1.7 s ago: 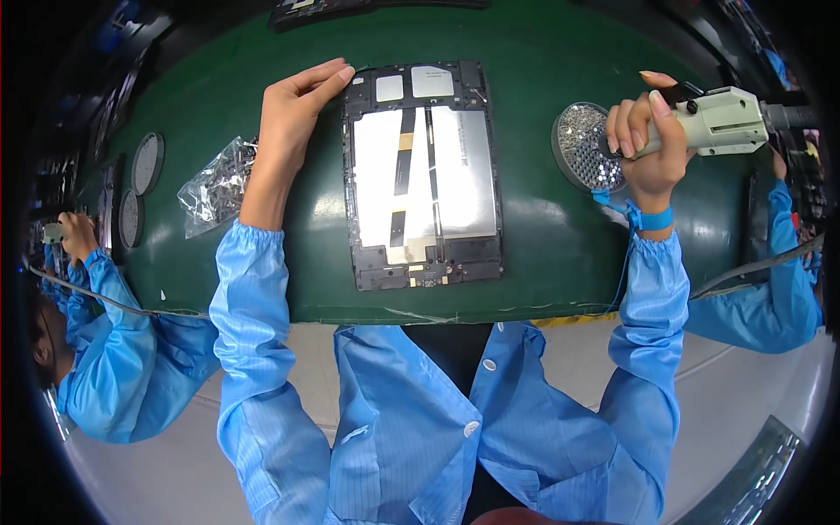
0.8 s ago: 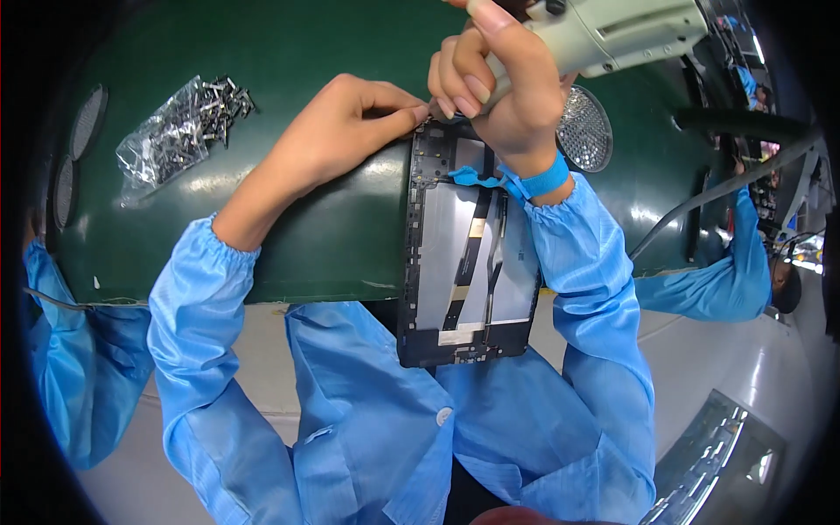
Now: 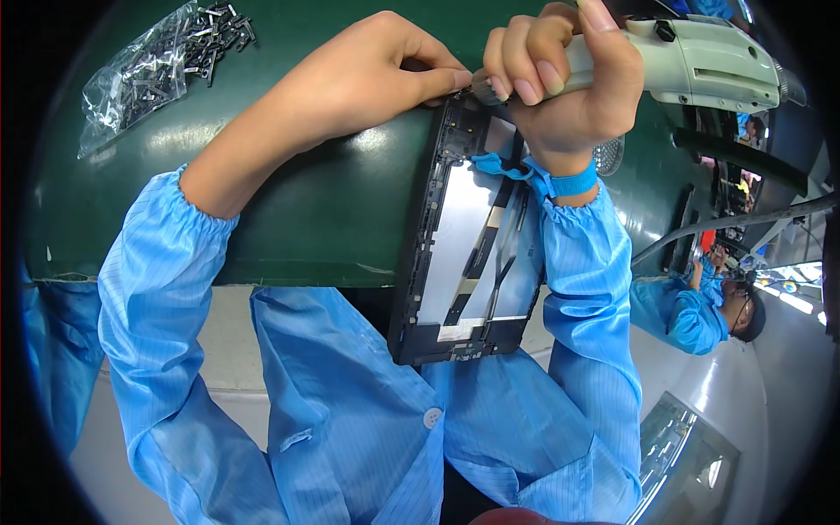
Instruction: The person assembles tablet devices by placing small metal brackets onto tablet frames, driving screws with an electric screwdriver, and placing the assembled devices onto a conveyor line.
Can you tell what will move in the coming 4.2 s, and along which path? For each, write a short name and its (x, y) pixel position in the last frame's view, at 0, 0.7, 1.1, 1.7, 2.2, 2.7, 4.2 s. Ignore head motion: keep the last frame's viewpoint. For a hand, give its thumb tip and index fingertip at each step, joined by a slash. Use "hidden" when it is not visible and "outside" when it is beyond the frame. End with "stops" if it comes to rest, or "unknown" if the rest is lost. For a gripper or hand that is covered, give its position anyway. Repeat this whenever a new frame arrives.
pale green electric screwdriver: (656, 63) (648, 45) (642, 54) (750, 149) (725, 151) stops
open black tablet frame: (480, 236) (480, 235) (490, 246) (487, 182) outside hidden hidden
open black tablet frame: outside outside outside outside outside hidden (419, 152)
left hand: (460, 82)/(455, 83) (468, 76)/(441, 94) (470, 203)/(459, 119) (436, 308)/(431, 215) outside unknown
right hand: (598, 5)/outside outside/(544, 16) outside (724, 103)/(713, 79) (696, 110)/(690, 91) (682, 109)/(677, 92) (698, 115)/(689, 88)

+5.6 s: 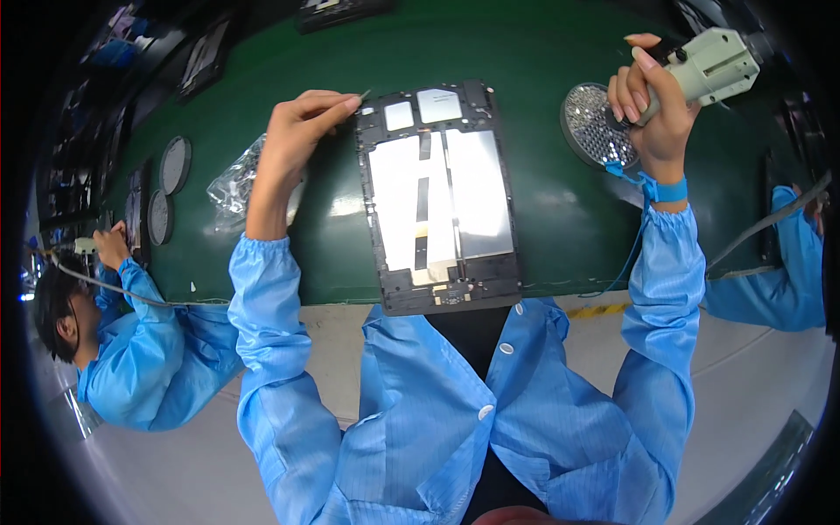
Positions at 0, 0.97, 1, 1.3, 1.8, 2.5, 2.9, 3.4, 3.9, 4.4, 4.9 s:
pale green electric screwdriver: (700, 72) (657, 61) (657, 63) (651, 62) (654, 66) (667, 76) (527, 9) (425, 43) (419, 53) (415, 55) (407, 60)
open black tablet frame: (438, 197) (434, 203) (434, 203) (431, 203) (438, 204) (465, 207) (473, 232) (487, 244) stops
small metal bracket: (364, 96) (368, 102) (369, 101) (363, 102) (373, 102) (400, 109) (402, 136) (414, 142) (407, 144) stops
left hand: (353, 105)/(357, 100) (355, 109)/(367, 103) (355, 109)/(368, 102) (353, 107)/(364, 102) (357, 109)/(369, 102) (383, 112)/(394, 110) (389, 138)/(403, 137) (400, 142)/(414, 145) (397, 138)/(406, 155) stops
right hand: (649, 57)/(629, 35) (601, 41)/(591, 27) (601, 41)/(591, 28) (595, 42)/(585, 29) (595, 46)/(590, 38) (635, 60)/(610, 38) (481, 25)/(440, 36) (373, 59)/(360, 63) (374, 60)/(359, 64) (378, 56)/(355, 64) (371, 61)/(350, 67)

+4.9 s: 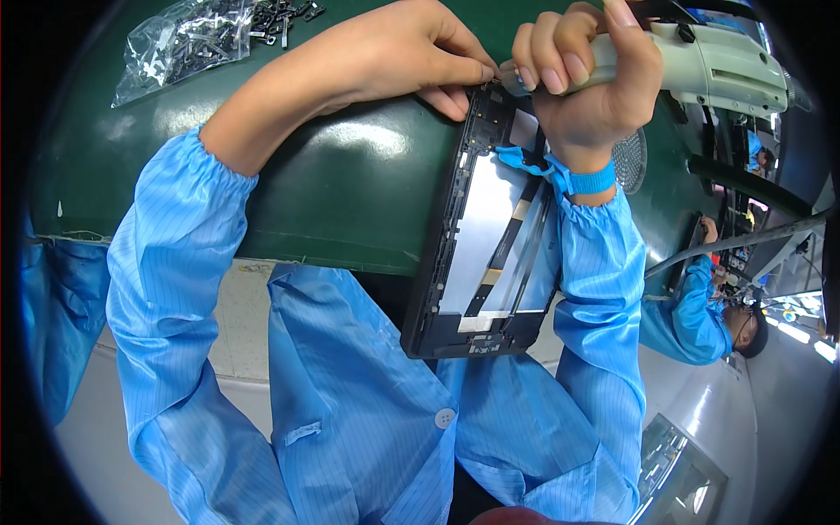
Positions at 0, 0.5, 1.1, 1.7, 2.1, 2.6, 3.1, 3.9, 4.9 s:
pale green electric screwdriver: (682, 66) (680, 59) (624, 70) (608, 80) (622, 85) (636, 10) (683, 48) (672, 51) (737, 206)
open black tablet frame: (496, 230) (497, 229) (490, 234) (467, 236) (469, 235) (457, 231) (453, 231) (455, 230) (498, 246)
left hand: (498, 70)/(477, 95) (495, 73)/(478, 95) (478, 76)/(470, 87) (461, 67)/(454, 78) (465, 62)/(450, 78) (450, 57)/(440, 73) (445, 50)/(437, 63) (454, 56)/(443, 67) (513, 114)/(548, 97)
right hand: (630, 8)/outside outside (736, 123)/outside (741, 118)/outside (754, 138)/outside (698, 66)/outside (731, 121)/outside (744, 121)/outside (818, 225)/(778, 92)

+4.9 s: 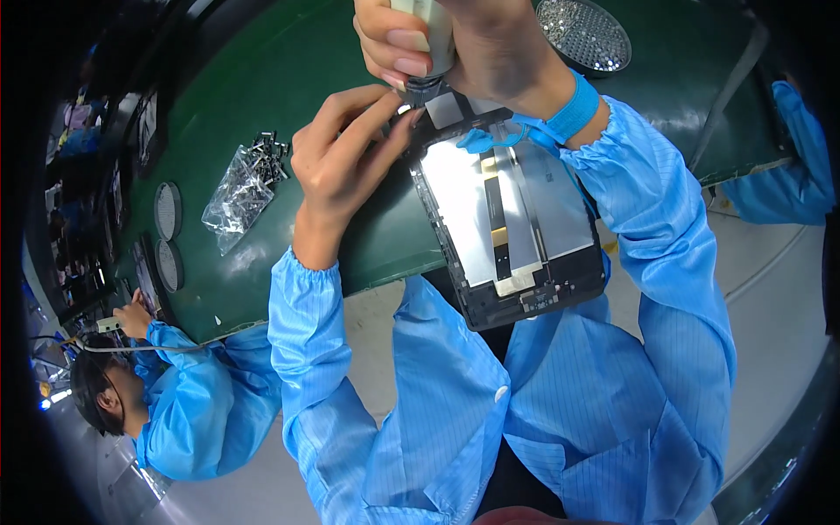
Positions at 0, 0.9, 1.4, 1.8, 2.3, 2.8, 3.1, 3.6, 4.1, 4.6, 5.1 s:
pale green electric screwdriver: (427, 29) (433, 42) (424, 35) (419, 41) (423, 32) (404, 32) (404, 6) (390, 1) outside (404, 9) (362, 100)
small metal bracket: (404, 109) hidden hidden hidden hidden (385, 123) (385, 123) (391, 111) (390, 111) (393, 125) hidden
left hand: (410, 117)/(399, 95) (407, 122)/(401, 102) (404, 119)/(395, 102) (401, 120)/(391, 102) (406, 119)/(394, 98) (362, 89)/(371, 80) (387, 99)/(397, 97) (387, 94)/(396, 114) (382, 99)/(393, 113) stops
right hand: outside outside outside outside outside outside/(297, 1) (322, 12)/(310, 31) outside/(303, 11) outside/(306, 1) outside/(300, 8) (279, 62)/(296, 75)

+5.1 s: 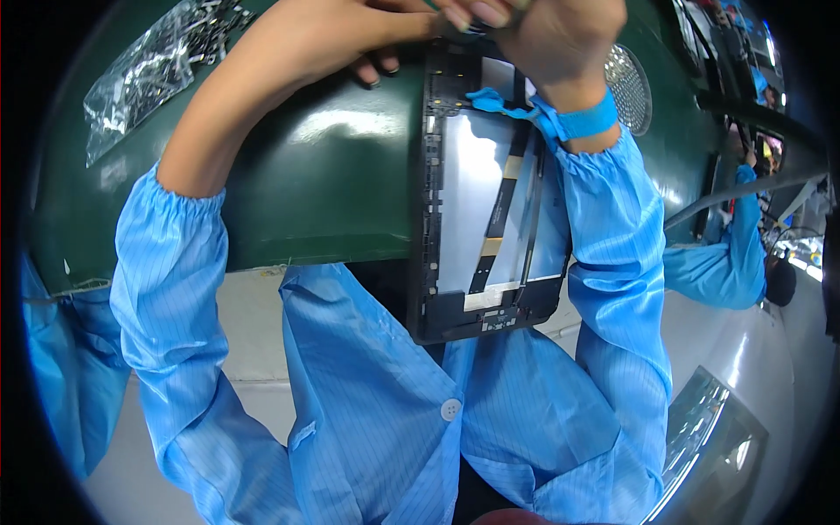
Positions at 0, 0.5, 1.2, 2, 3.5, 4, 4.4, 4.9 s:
pale green electric screwdriver: (512, 7) (517, 21) outside (754, 89) (741, 117) (746, 125) (738, 114) (745, 134)
open black tablet frame: (496, 197) (496, 197) (477, 192) outside hidden hidden hidden hidden
open black tablet frame: hidden hidden hidden hidden (491, 80) (485, 115) stops
left hand: (440, 24)/(426, 47) (429, 23)/(415, 43) (466, 335)/(477, 256) (505, 48)/outside (430, 114)/(370, 72) (267, 11)/outside outside/(203, 6) unknown

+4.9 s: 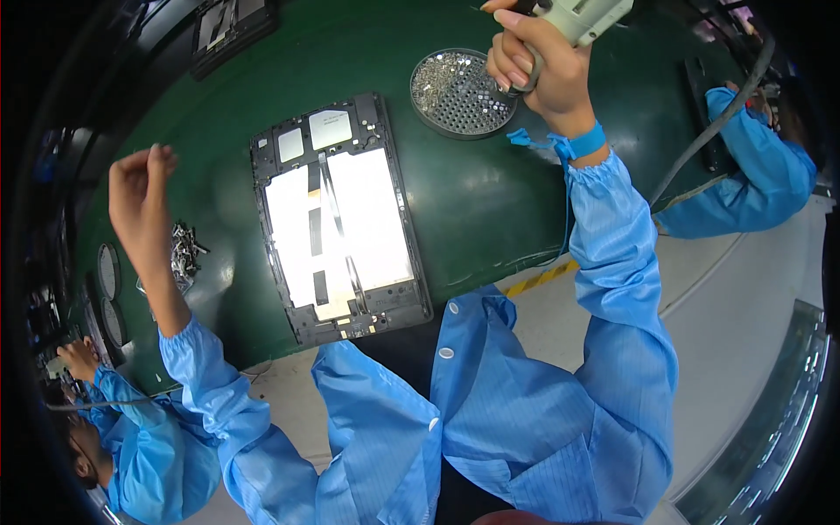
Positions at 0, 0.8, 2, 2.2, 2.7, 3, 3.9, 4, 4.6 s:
pale green electric screwdriver: (577, 18) (560, 29) (575, 20) (578, 18) (377, 3) (232, 98) (228, 124) (208, 149) (226, 143)
open black tablet frame: (339, 219) (339, 219) (342, 222) (343, 222) (385, 262) (403, 271) (395, 273) (388, 275) (398, 274)
small metal bracket: (165, 151) (217, 150) (270, 128) (272, 127) (286, 183) (298, 192) (297, 194) (290, 201) hidden
left hand: (161, 153)/(160, 155) (208, 153)/(203, 134) (254, 134)/(261, 124) (260, 139)/(266, 128) (276, 193)/(289, 188) (288, 200)/(304, 192) (284, 198)/(302, 196) stops
right hand: (510, 15)/(487, 8) (486, 46)/(456, 39) (507, 26)/(465, 4) (508, 26)/(467, 5) (303, 62)/(282, 96) (189, 147)/(195, 159) (210, 128)/(205, 155) (191, 146)/(184, 164) (187, 162)/(205, 176)

